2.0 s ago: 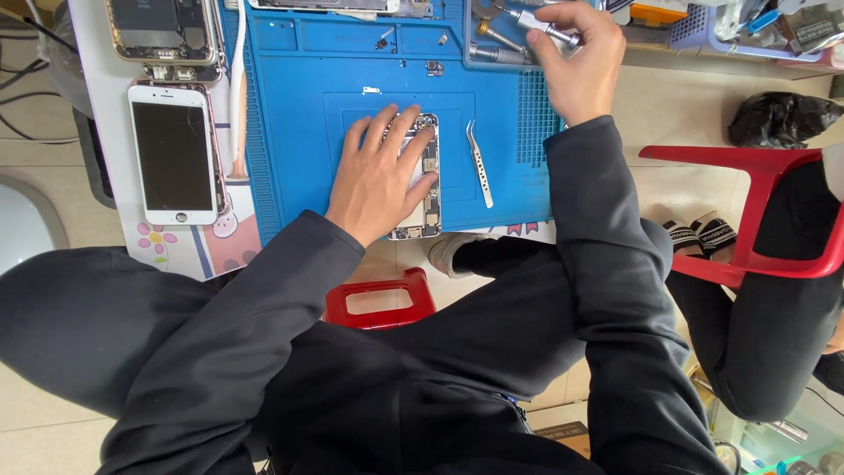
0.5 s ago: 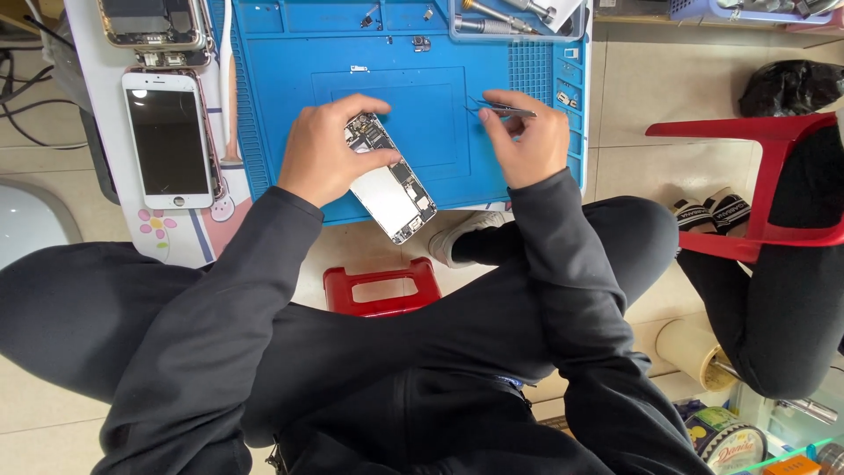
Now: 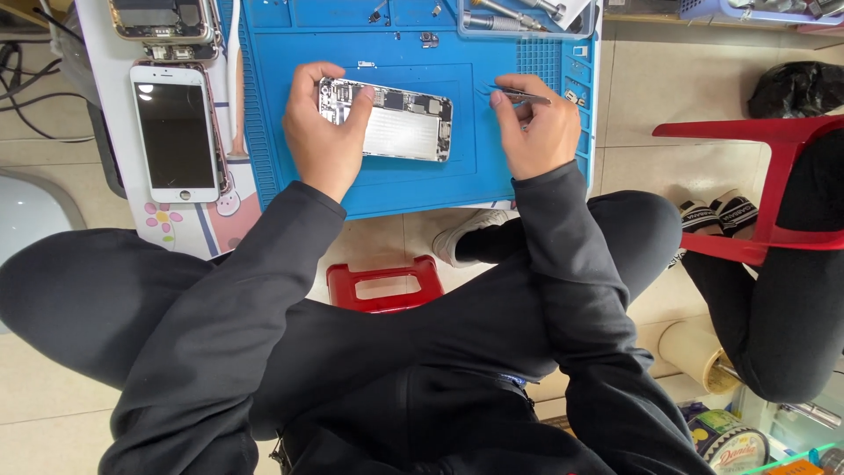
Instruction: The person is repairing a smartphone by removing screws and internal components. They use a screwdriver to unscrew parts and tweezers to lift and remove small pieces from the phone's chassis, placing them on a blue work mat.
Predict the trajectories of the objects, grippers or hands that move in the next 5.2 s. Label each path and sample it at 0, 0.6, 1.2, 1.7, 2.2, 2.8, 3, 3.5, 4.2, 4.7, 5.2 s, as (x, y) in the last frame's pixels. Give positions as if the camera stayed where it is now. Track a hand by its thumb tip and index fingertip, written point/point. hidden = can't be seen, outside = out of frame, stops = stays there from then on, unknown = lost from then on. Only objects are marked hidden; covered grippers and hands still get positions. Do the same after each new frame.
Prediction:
opened smartphone chassis: (385, 121) (408, 127) (431, 127) stops
curved metal tweezers: (520, 95) (521, 95) (531, 96) (458, 111) (433, 117) (430, 117) (430, 118) (432, 117) (411, 77) (412, 80) (524, 72)
left hand: (364, 86)/(343, 79) (408, 168)/(388, 80) (427, 170)/(412, 85) (406, 152)/(384, 103) (395, 148)/(377, 111) stops
right hand: (496, 94)/(499, 84) (497, 93)/(498, 84) (500, 89)/(498, 84) (429, 110)/(428, 111) (409, 113)/(406, 113) (408, 112)/(402, 114) (407, 112)/(401, 114) (408, 112)/(404, 113) (388, 77)/(387, 75) (390, 79)/(387, 79) (499, 64)/(497, 64)

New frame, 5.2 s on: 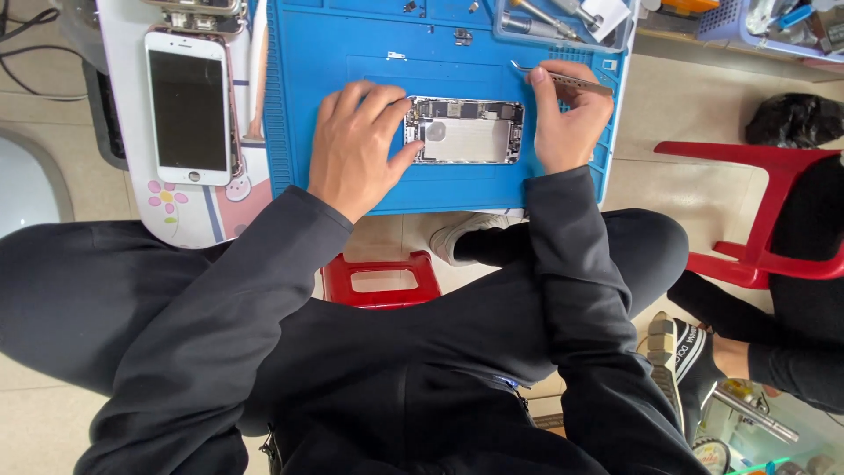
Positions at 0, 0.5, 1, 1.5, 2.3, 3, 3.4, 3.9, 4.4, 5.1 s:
curved metal tweezers: (564, 80) (556, 91) (557, 93) (555, 91) (555, 96) (468, 121) (464, 122) (454, 137) (481, 122) (463, 122)
right hand: (539, 68)/(535, 68) (529, 79)/(531, 77) (533, 83)/(534, 79) (531, 80)/(533, 79) (522, 81)/(527, 78) (439, 112)/(440, 105) (439, 110)/(439, 105) (436, 120)/(428, 115) (457, 107)/(451, 101) (441, 112)/(434, 109)

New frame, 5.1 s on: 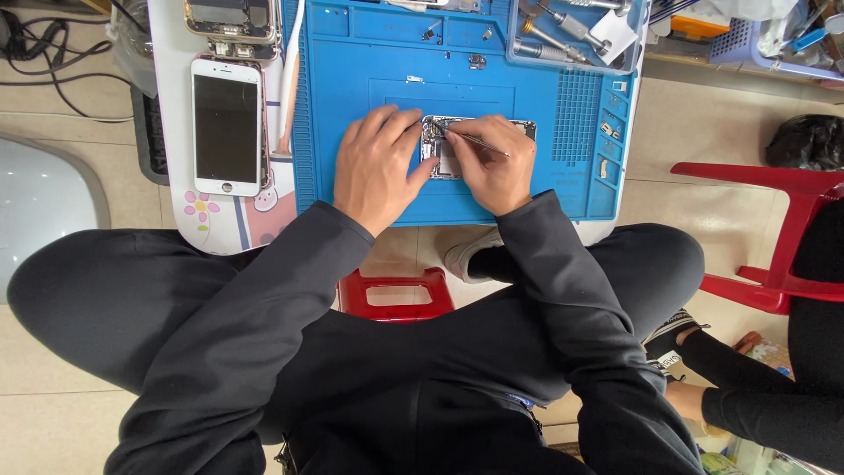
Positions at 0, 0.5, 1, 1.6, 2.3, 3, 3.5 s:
curved metal tweezers: (475, 140) (479, 140) (480, 137) (566, 96) (567, 99) (544, 181) (506, 181)
left hand: (433, 158)/(418, 131) (433, 157)/(417, 130) (434, 158)/(418, 132) (435, 158)/(418, 132) (434, 158)/(417, 133) (433, 161)/(413, 132) (432, 179)/(436, 138)
right hand: (454, 130)/(448, 127) (454, 128)/(453, 126) (456, 129)/(452, 126) (549, 85)/(545, 88) (544, 86)/(544, 88) (537, 162)/(529, 158) (528, 177)/(512, 165)

